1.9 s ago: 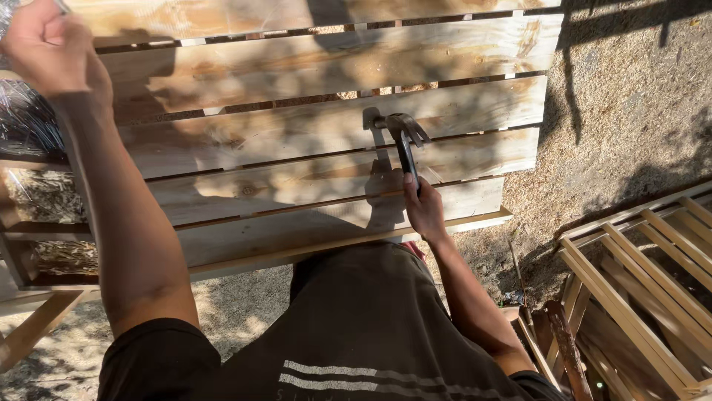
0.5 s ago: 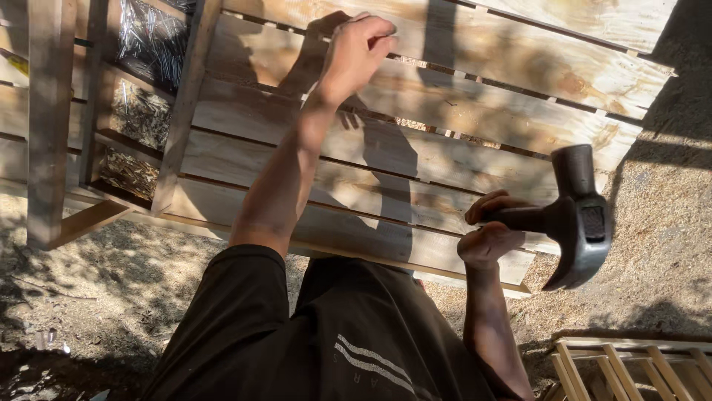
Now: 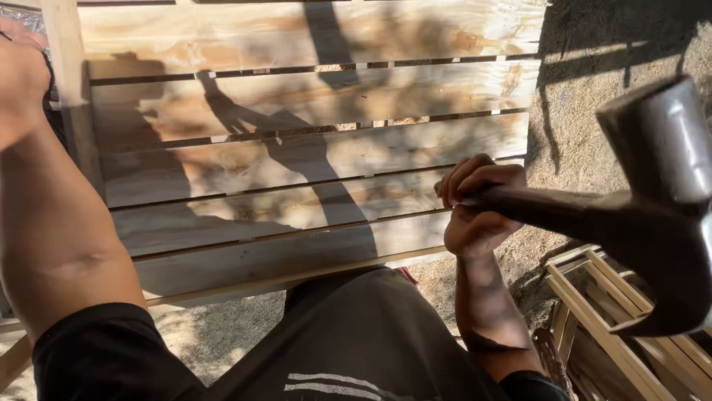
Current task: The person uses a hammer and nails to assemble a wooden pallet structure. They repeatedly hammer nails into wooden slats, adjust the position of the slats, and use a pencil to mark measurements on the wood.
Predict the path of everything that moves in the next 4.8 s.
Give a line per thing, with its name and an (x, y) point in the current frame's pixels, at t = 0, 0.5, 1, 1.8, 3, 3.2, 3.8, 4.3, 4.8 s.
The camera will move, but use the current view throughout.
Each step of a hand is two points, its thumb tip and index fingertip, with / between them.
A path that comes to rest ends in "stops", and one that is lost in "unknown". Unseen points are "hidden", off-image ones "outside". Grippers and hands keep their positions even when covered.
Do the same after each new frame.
claw hammer with black handle: (590, 217) (420, 139) (436, 74) (401, 52) (438, 22) (398, 55) outside outside outside
right hand: (493, 221)/(458, 189) (406, 158)/(406, 168) (440, 113)/(429, 137) (410, 79)/(413, 98) (430, 85)/(415, 108) (413, 86)/(411, 103) (439, 25)/(424, 56) outside/(420, 21) outside/(432, 16)

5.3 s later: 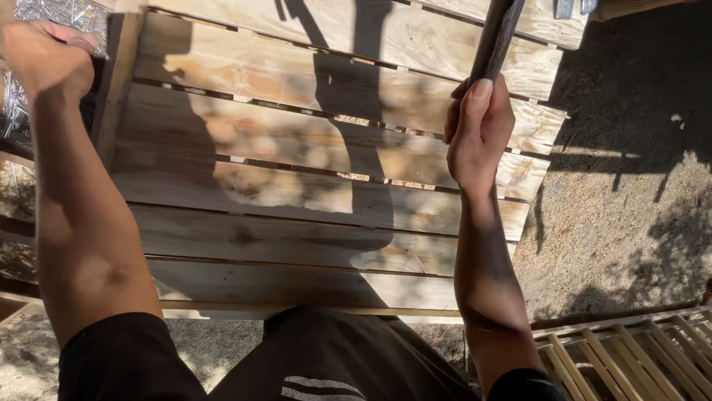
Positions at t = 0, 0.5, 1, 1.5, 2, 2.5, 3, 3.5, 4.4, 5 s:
claw hammer with black handle: (497, 33) (430, 86) (508, 1) outside outside (446, 12) (261, 243) (195, 293) (130, 270) outside
wooden compartment nail box with handle: (50, 95) (50, 95) (50, 95) (50, 95) (50, 95) (50, 95) (50, 95) outside outside outside
left hand: (77, 52)/(85, 52) (56, 62)/(61, 68) outside outside (298, 89)/(259, 54) (255, 209)/(206, 186) (46, 275)/outside outside outside outside
right hand: (479, 103)/(456, 115) (426, 117)/(422, 136) (487, 50)/(467, 75) (467, 13)/(460, 43) (467, 18)/(456, 43) (448, 37)/(445, 67) (279, 250)/(271, 275) (193, 272)/(169, 294) (136, 260)/(108, 271) outside

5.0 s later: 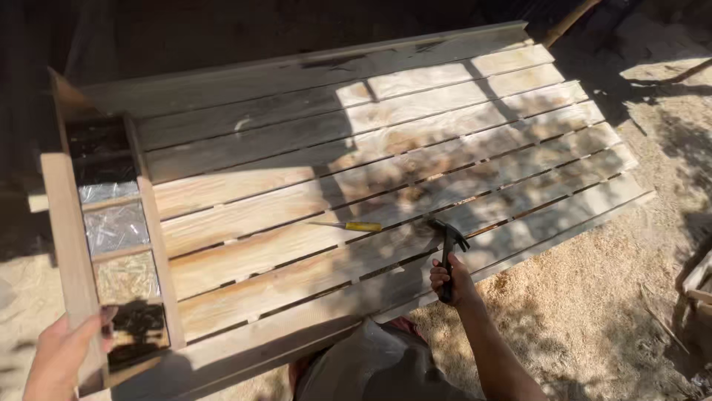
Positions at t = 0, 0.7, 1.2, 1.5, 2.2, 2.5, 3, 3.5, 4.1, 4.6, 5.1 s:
claw hammer with black handle: (448, 252) (425, 268) (405, 226) (351, 173) (321, 113) (294, 115) (295, 93) (308, 109) (304, 123) (319, 140) (348, 140)
wooden compartment nail box with handle: (106, 239) (69, 275) stops
small steel nail: hidden hidden hidden (206, 150) (259, 128) (279, 119) hidden hidden hidden hidden hidden
left hand: (124, 273)/(121, 274) (103, 235)/(93, 238) (84, 197)/(77, 187) (200, 150)/(196, 148) (279, 123)/(272, 106) (280, 124)/(267, 105) (96, 192)/(100, 188) (67, 224)/(68, 221) (272, 134)/(271, 136) (289, 144)/(286, 145) (270, 151)/(266, 149)
right hand: (444, 268)/(430, 279) (430, 274)/(414, 288) (405, 238)/(395, 255) (351, 185)/(347, 200) (317, 136)/(317, 139) (300, 129)/(309, 138) (298, 108)/(304, 122) (303, 121)/(310, 135) (306, 140)/(316, 151) (320, 159)/(326, 170) (320, 159)/(323, 167)

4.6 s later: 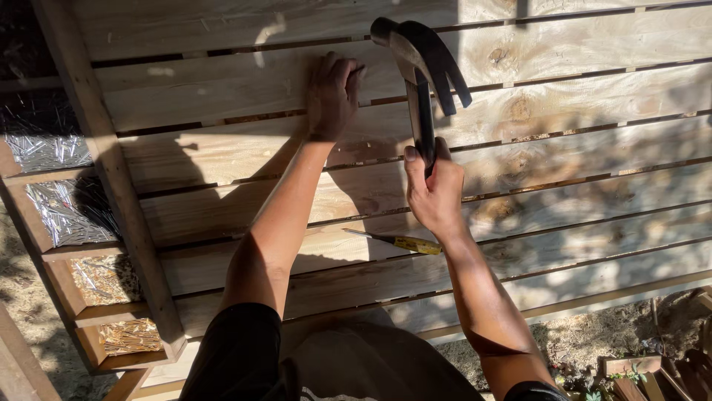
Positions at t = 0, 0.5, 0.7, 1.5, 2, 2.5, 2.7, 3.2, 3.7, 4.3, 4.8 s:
claw hammer with black handle: (421, 102) (477, 138) (424, 89) (420, 115) (427, 182) (407, 194) (486, 155) (402, 198) (415, 184) (448, 214) (424, 234)
small steel nail: hidden hidden hidden (275, 127) (369, 134) hidden hidden hidden hidden hidden hidden
small steel nail: hidden hidden hidden hidden hidden hidden hidden hidden (233, 197) (369, 186) (361, 198)
left hand: (361, 71)/(356, 71) (326, 81)/(320, 78) (141, 99)/(139, 94) (272, 135)/(270, 129) (363, 139)/(367, 131) (161, 145)/(163, 148) (48, 154)/(57, 157) (53, 153)/(57, 158) (233, 212)/(233, 207) (371, 200)/(378, 195) (366, 205)/(367, 201)
right hand: (411, 151)/(414, 163) (411, 160)/(412, 164) (423, 144)/(421, 152) (411, 157)/(416, 174) (416, 216)/(426, 226) (418, 227)/(428, 231) (464, 224)/(456, 226) (410, 215)/(428, 223) (415, 213)/(427, 221) (439, 253)/(439, 256) (422, 272)/(428, 279)

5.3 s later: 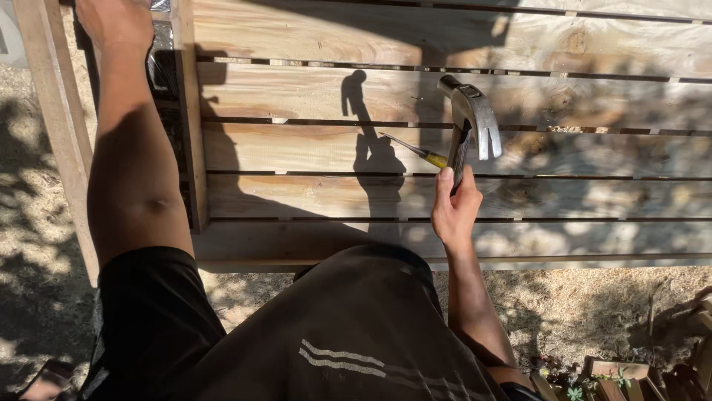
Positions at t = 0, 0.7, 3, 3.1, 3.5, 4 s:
claw hammer with black handle: (463, 136) (469, 171) (470, 203) (448, 219) (465, 255) (443, 253)
right hand: (448, 175)/(443, 182) (452, 182)/(456, 179) (437, 225)/(435, 228) (436, 225)/(439, 229) (446, 280)/(442, 284) (436, 280)/(437, 281)

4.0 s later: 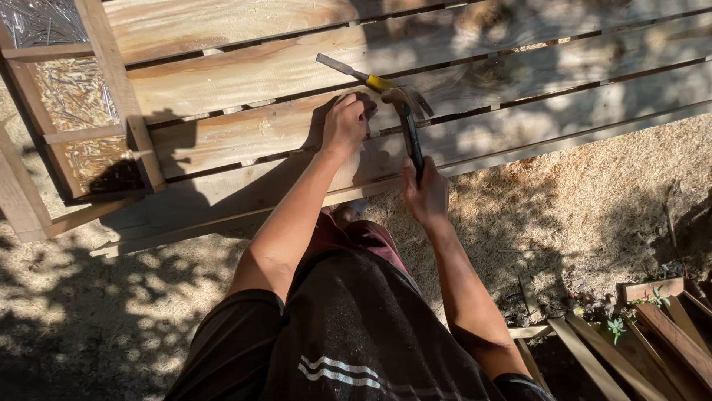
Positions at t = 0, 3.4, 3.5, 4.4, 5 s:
claw hammer with black handle: (409, 134) (349, 143) (327, 143) (198, 32) (188, 22)
small steel nail: hidden hidden outside (179, 4) (174, 5)
right hand: (408, 163)/(413, 171) (334, 156)/(338, 177) (312, 160)/(317, 183) (187, 64)/(218, 91) (174, 54)/(202, 64)

